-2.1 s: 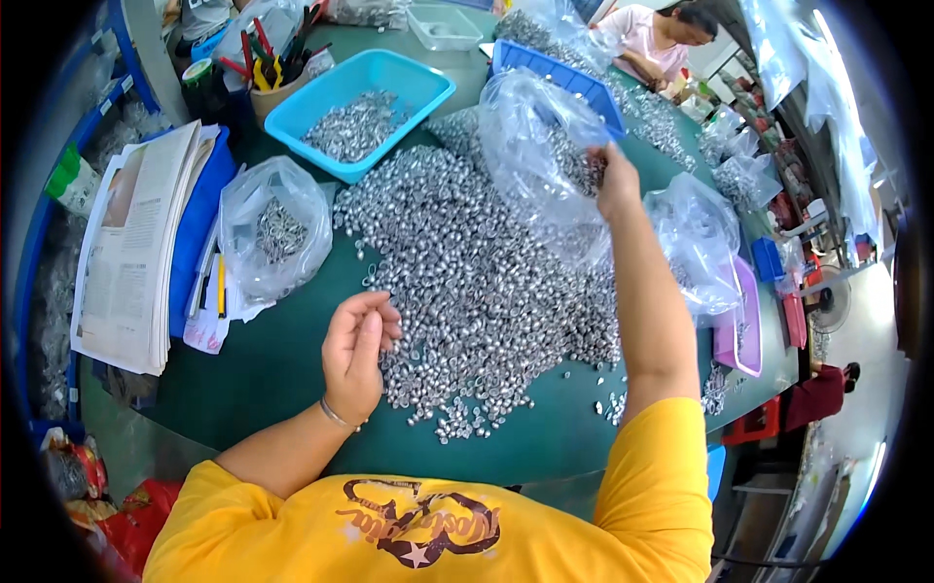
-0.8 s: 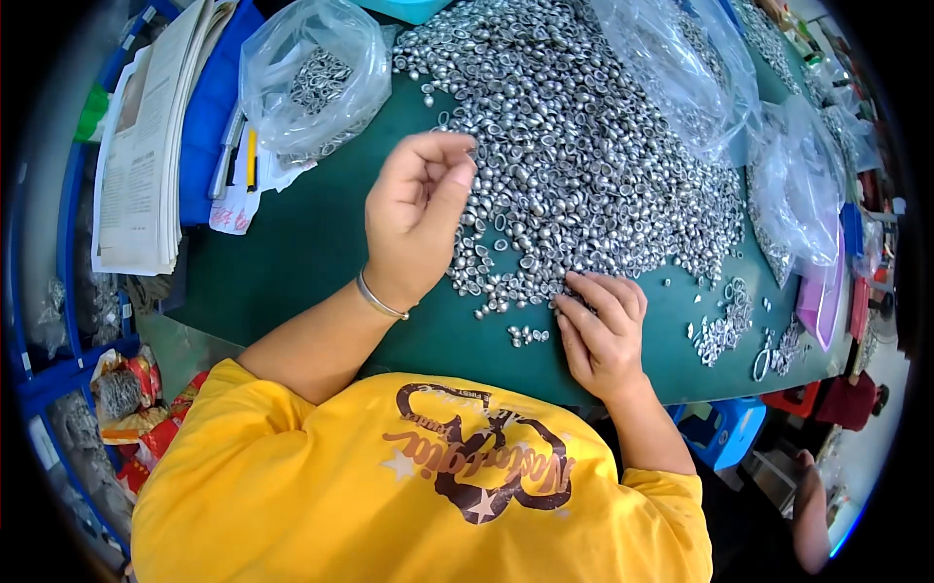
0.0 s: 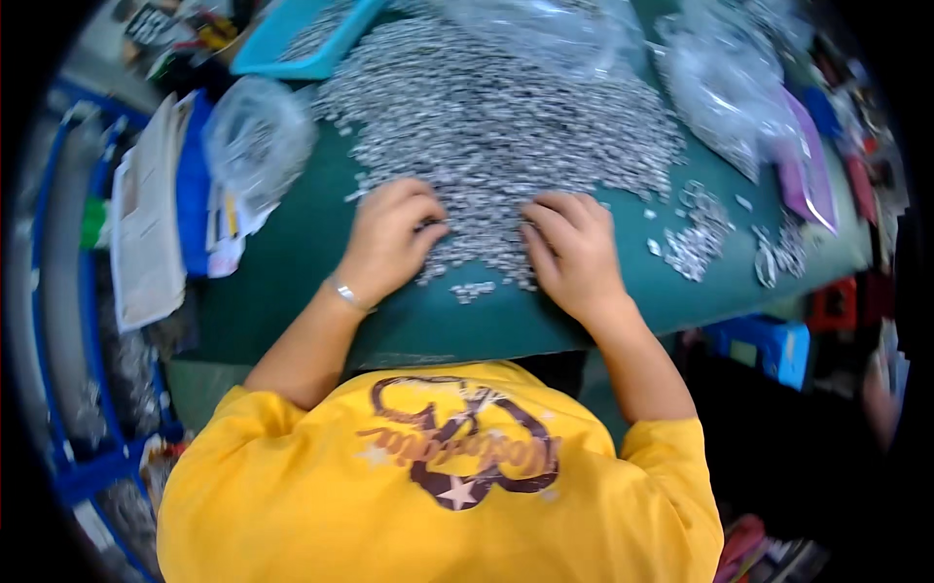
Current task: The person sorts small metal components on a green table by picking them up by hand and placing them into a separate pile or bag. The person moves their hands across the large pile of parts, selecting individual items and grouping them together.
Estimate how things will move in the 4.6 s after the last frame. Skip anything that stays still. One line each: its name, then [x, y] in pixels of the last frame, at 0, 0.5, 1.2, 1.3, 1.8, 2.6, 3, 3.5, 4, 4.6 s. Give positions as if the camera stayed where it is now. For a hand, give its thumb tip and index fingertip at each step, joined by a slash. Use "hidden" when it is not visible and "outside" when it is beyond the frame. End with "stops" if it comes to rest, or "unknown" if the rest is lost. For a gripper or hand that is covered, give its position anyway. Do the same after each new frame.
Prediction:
small C-shaped metal clip: hidden hidden hidden hidden [615, 231] [617, 259] [617, 273] stops
left hand: [442, 229]/[439, 217] [441, 230]/[440, 220] [433, 232]/[432, 218] [431, 232]/[430, 219] [431, 227]/[430, 215] [424, 253]/[421, 244] [308, 459]/[304, 459] [321, 448]/[317, 448] [320, 436]/[316, 437] [326, 446]/[321, 447]
right hand: [535, 227]/[533, 211] [528, 130]/[525, 138] [525, 186]/[523, 179] [525, 183]/[523, 178] [614, 241]/[616, 224] [578, 286]/[578, 271] [612, 416]/[613, 413] [588, 461]/[586, 461] [581, 475]/[580, 476] [592, 467]/[592, 467]

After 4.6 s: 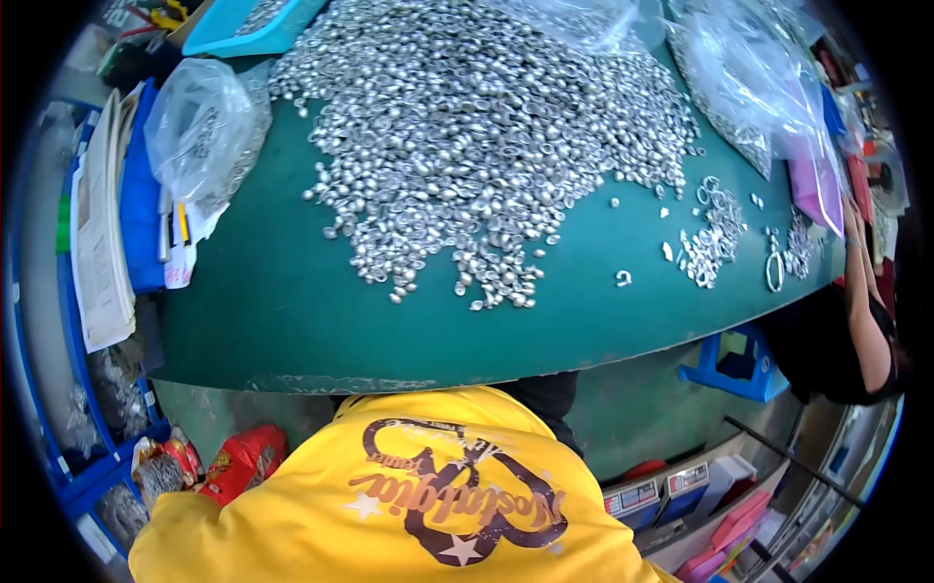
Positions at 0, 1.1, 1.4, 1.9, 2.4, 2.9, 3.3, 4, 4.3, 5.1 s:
handful of silver oval caps: hidden hidden hidden hidden hidden [438, 274] [434, 272] [413, 278] [429, 233] [475, 200]
handful of silver oval caps: hidden hidden hidden hidden hidden hidden hidden [512, 300] [523, 285] [554, 240]
left hand: [310, 458]/[305, 458] [315, 459]/[307, 455] [329, 434]/[325, 426] [438, 284]/[451, 274] [425, 275]/[432, 264] [423, 265]/[436, 260] [413, 257]/[433, 254] [397, 263]/[418, 258] [444, 244]/[445, 234] [468, 201]/[472, 198]
right hand: [587, 461]/[587, 461] [594, 442]/[595, 438] [598, 441]/[600, 435] [635, 402]/[641, 388] [508, 285]/[497, 273] [486, 293]/[483, 282] [475, 302]/[477, 290] [516, 300]/[518, 284] [535, 244]/[536, 237] [560, 239]/[554, 231]

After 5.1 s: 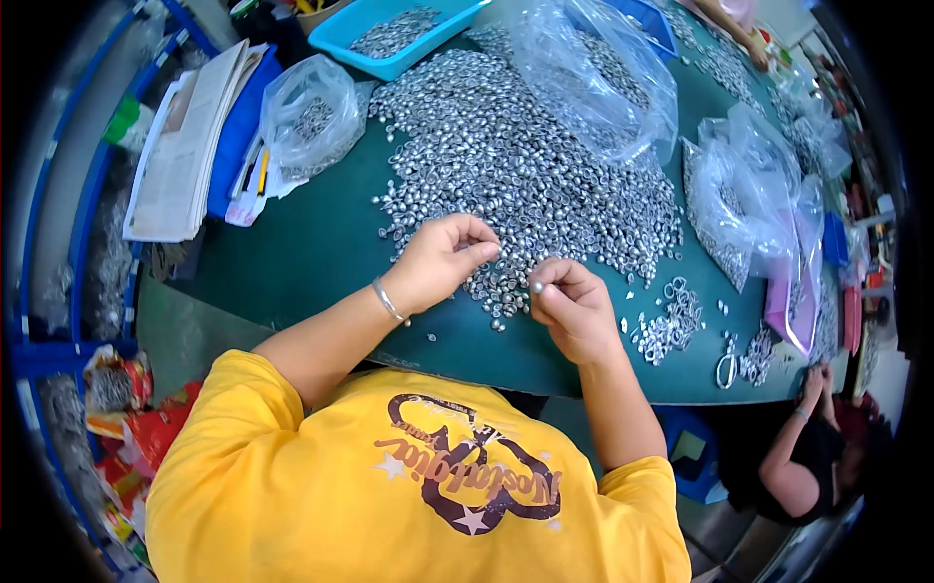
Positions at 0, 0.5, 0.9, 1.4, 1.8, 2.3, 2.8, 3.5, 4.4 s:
handful of silver oval caps: [493, 246] [432, 261] [448, 264] [468, 269] [484, 272] [491, 268] [499, 264] hidden [481, 284]
handful of silver oval caps: [537, 287] [534, 285] [532, 284] [530, 282] [536, 273] [535, 268] [534, 262] hidden [497, 284]
left hand: [488, 245]/[491, 244] [428, 245]/[435, 251] [471, 252]/[474, 246] [490, 263]/[488, 255] [473, 259]/[491, 260] [494, 265]/[495, 256] [487, 258]/[494, 259] [477, 264]/[478, 254] [471, 295]/[476, 277]
right hand: [542, 287]/[539, 281] [528, 257]/[529, 253] [536, 239]/[536, 238] [534, 274]/[524, 268] [545, 270]/[539, 274] [534, 259]/[532, 256] [539, 254]/[528, 258] [512, 266]/[518, 262] [500, 286]/[499, 279]

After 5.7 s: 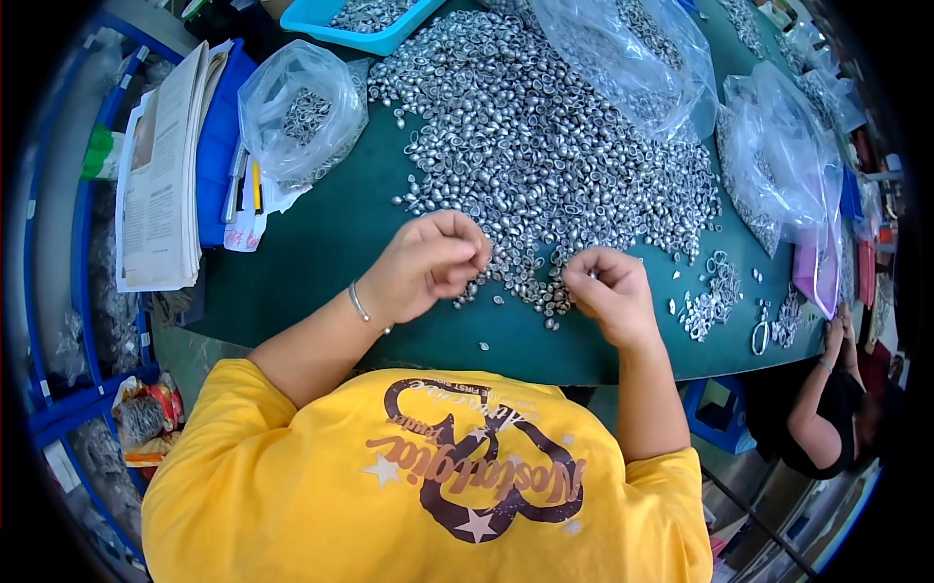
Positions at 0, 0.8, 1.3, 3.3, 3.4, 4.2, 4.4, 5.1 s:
handful of silver oval caps: [479, 257] [514, 260] [480, 243] [502, 215] [497, 220] [472, 187] [475, 190] [487, 203]
handful of silver oval caps: [587, 274] [542, 275] [553, 223] [545, 205] [549, 217] hidden hidden [594, 227]
left hand: [478, 254]/[481, 243] [509, 252]/[521, 247] [472, 231]/[490, 228] [485, 213]/[491, 211] [483, 217]/[492, 213] [469, 196]/[466, 196] [500, 204]/[494, 198] [475, 203]/[482, 201]
right hand: [565, 275]/[564, 272] [542, 283]/[539, 270] [559, 222]/[557, 216] [551, 195]/[552, 198] [562, 198]/[554, 210] [531, 185]/[534, 179] [533, 184]/[540, 185] [601, 206]/[597, 221]

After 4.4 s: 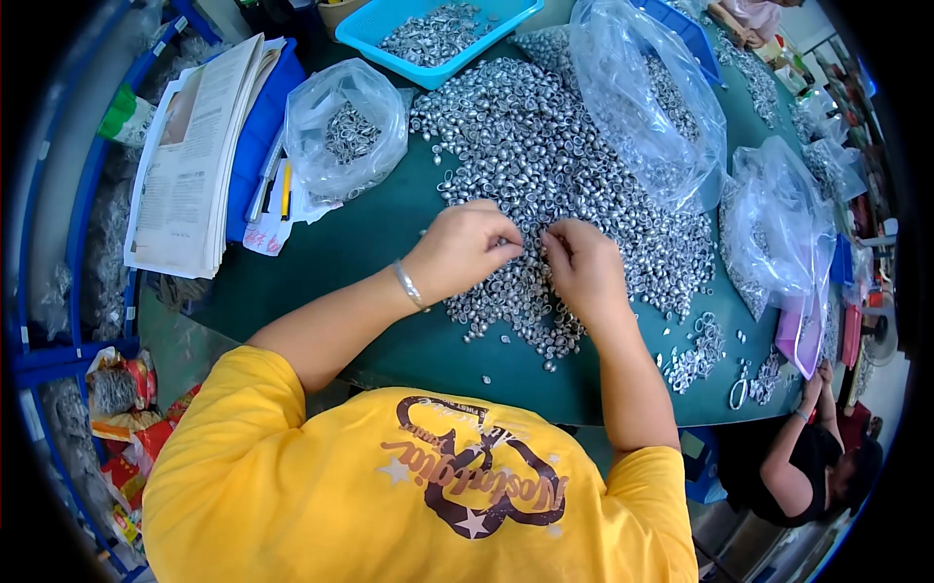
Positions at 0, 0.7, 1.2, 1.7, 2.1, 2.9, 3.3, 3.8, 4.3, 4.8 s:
handful of silver oval caps: [499, 236] [510, 250] [492, 239] [512, 225] [454, 224] [464, 211] [432, 217] [433, 219] [434, 221] [456, 236]
handful of silver oval caps: hidden [600, 282] [572, 267] [545, 253] [522, 242] [516, 232] [513, 227] hidden hidden hidden
left hand: [518, 250]/[513, 244] [499, 249]/[506, 248] [484, 243]/[489, 233] [502, 222]/[501, 217] [461, 203]/[460, 198] [461, 206]/[466, 208] [438, 202]/[443, 208] [479, 222]/[481, 216] [422, 206]/[430, 211] [462, 232]/[461, 228]
right hand: [549, 236]/[555, 237] [609, 264]/[603, 277] [541, 243]/[544, 236] [534, 244]/[533, 237] [536, 242]/[531, 234] [529, 231]/[531, 224] [523, 229]/[522, 228] [498, 238]/[498, 227] [497, 214]/[499, 209] [511, 222]/[508, 213]

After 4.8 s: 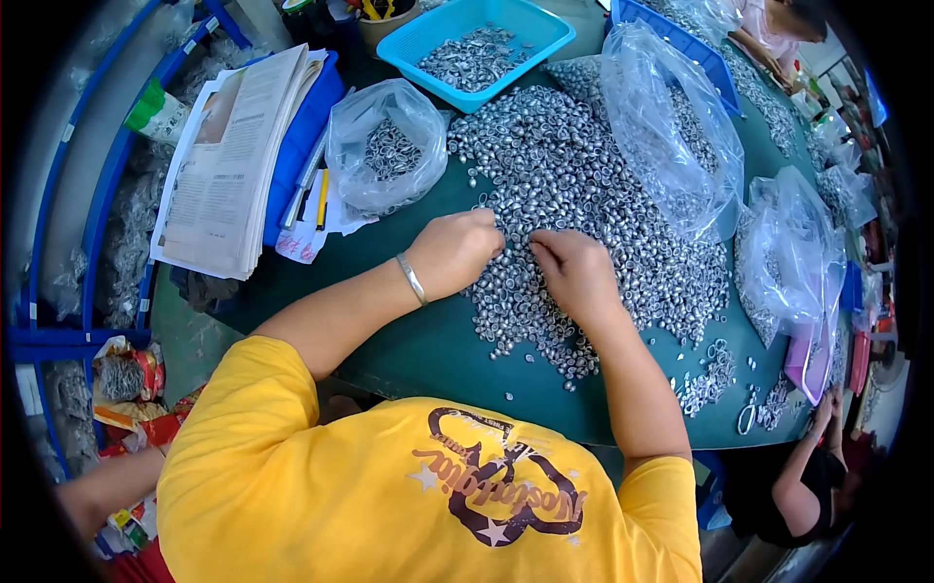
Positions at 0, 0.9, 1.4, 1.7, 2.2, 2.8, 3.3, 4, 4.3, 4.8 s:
handful of silver oval caps: [490, 257] [521, 280] [530, 285] [540, 300] [539, 297] [549, 294] hidden hidden hidden hidden
left hand: [494, 254]/[493, 250] [512, 275]/[524, 273] [521, 274]/[522, 292] [530, 286]/[539, 296] [529, 285]/[541, 296] [536, 277]/[547, 284] [603, 279]/[614, 260] [483, 269]/[499, 253] [523, 320]/[549, 271] [503, 331]/[527, 311]
right hand: [541, 246]/[538, 238] [565, 287]/[565, 279] [586, 294]/[573, 293] [580, 299]/[573, 289] [568, 307]/[563, 290] [577, 311]/[576, 296] [595, 255]/[573, 245] [694, 156]/[693, 132] [584, 330]/[585, 290] [552, 387]/[548, 360]

